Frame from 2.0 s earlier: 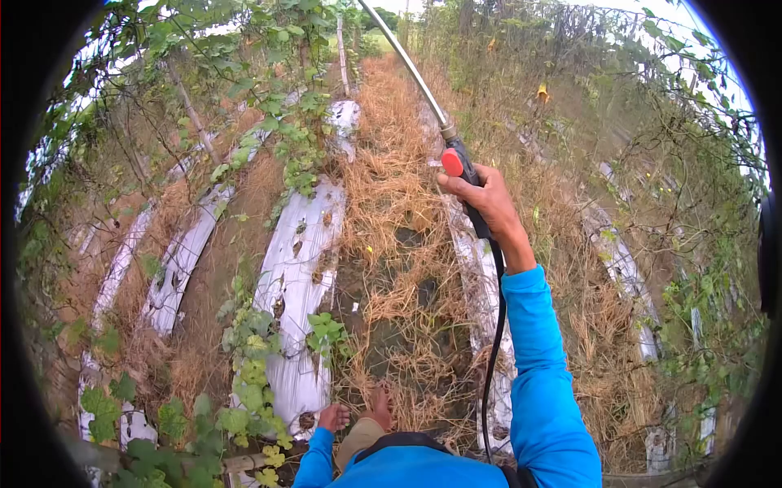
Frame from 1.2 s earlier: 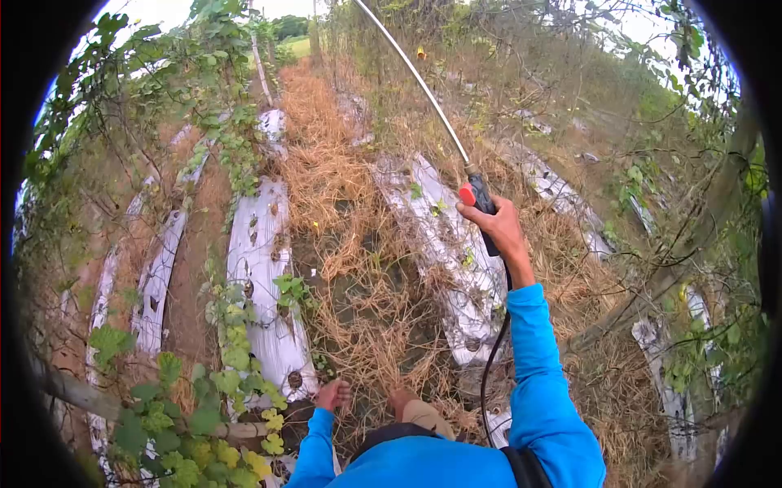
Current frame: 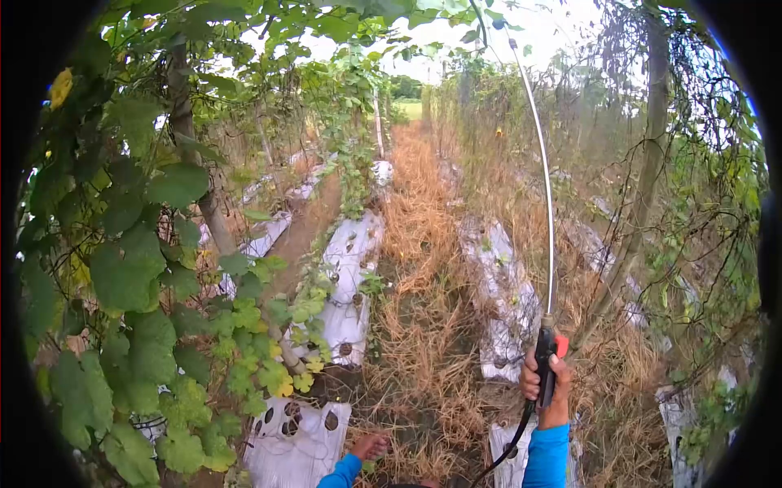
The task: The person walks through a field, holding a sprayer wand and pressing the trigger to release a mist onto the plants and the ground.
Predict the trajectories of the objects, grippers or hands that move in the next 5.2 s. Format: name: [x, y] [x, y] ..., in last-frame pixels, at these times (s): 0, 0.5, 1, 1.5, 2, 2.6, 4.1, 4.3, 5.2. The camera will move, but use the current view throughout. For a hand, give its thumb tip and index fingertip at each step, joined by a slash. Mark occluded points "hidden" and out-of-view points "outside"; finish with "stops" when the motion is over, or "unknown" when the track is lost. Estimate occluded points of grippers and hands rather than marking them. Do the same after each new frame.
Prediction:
metal sprayer wand with black and red trigger handle: [547, 332] outside hidden hidden hidden hidden hidden hidden hidden
left hand: [378, 433]/[383, 442] outside outside outside outside unknown
right hand: [556, 355]/[536, 367] outside unknown

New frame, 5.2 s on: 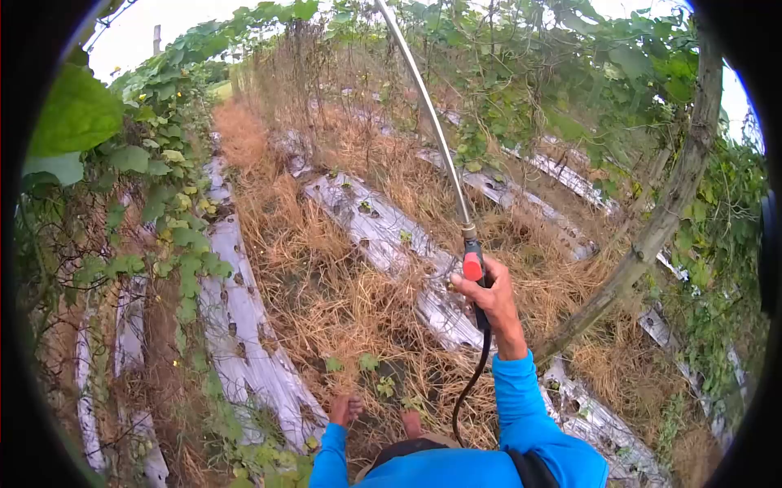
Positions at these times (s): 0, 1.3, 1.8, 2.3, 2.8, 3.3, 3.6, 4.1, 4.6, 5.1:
left hand: [348, 392]/[357, 400] outside outside outside unknown

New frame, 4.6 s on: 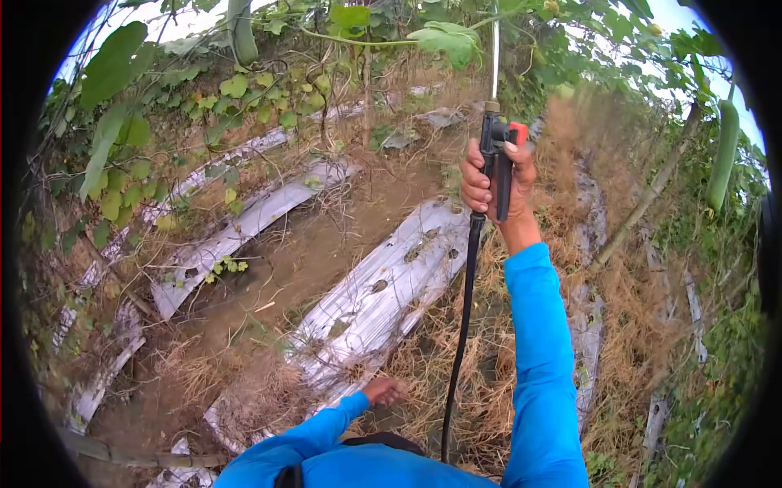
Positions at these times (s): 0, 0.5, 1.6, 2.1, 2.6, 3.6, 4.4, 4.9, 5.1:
metal sprayer wand with black and red trigger handle: [492, 122] [393, 61] [232, 451] outside hidden hidden hidden hidden hidden
left hand: [396, 379]/[400, 390] [330, 403]/[335, 417] outside outside outside outside unknown
right hand: [514, 143]/[485, 163] [388, 71]/[395, 102] [244, 466]/[252, 466] outside unknown

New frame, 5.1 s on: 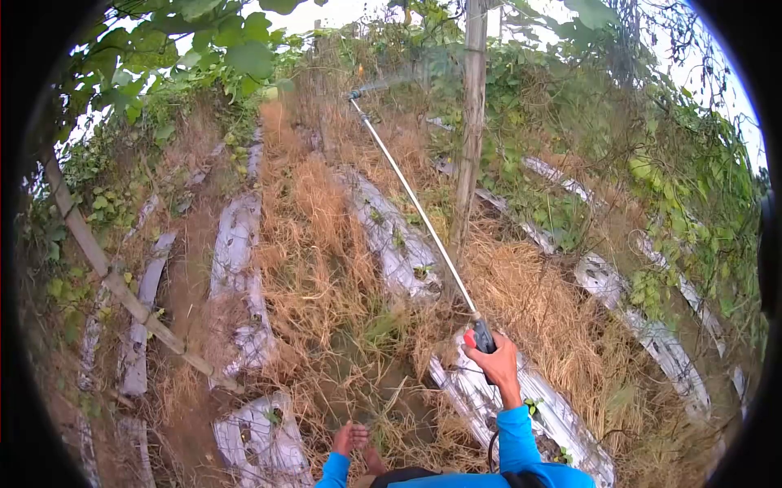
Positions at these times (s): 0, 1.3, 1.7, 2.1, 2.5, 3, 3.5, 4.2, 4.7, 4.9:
left hand: [347, 421]/[363, 429] outside outside outside outside unknown

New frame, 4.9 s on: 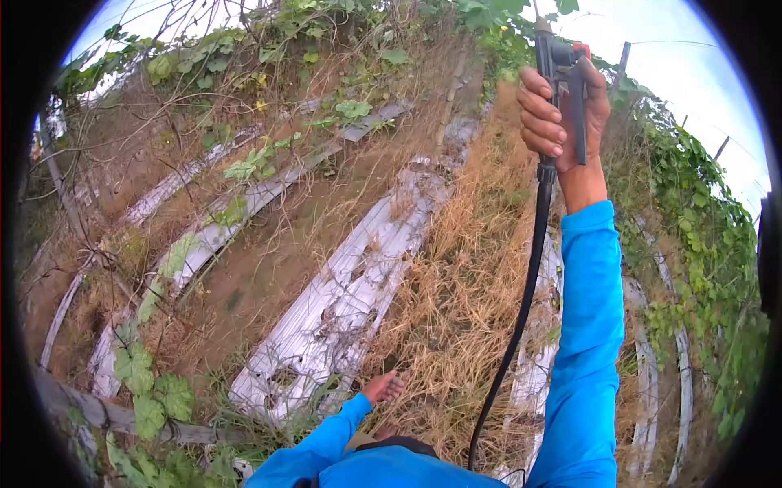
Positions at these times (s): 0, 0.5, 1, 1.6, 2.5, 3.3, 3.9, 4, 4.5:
metal sprayer wand with black and red trigger handle: [545, 44] [683, 212] hidden outside hidden hidden hidden hidden hidden
left hand: [393, 370]/[402, 385] [356, 454]/[367, 464] [347, 479]/outside outside outside unknown
right hand: [593, 64]/[556, 95] [698, 249]/[617, 292] unknown

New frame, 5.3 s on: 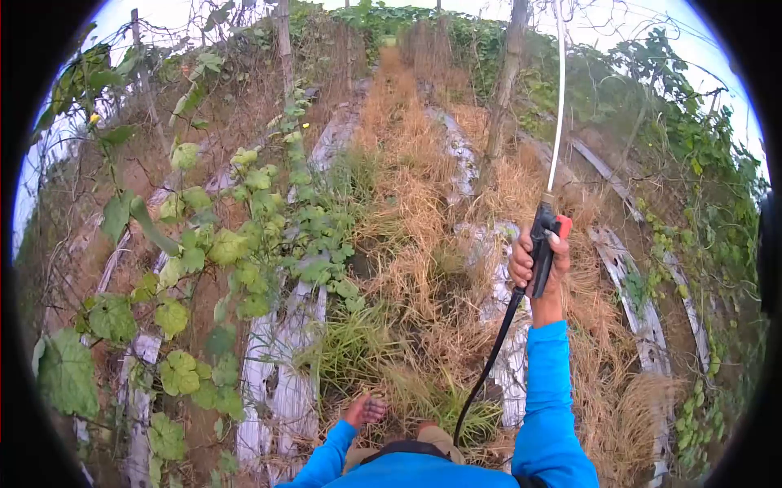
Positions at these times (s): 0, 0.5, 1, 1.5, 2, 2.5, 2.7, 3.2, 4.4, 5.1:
metal sprayer wand with black and red trigger handle: [546, 212] [514, 438] outside hidden hidden hidden hidden hidden hidden hidden
left hand: [366, 391]/[381, 404] [356, 475]/[375, 479] outside outside outside outside unknown
right hand: [557, 236]/[533, 247] [537, 464]/[497, 459] outside unknown

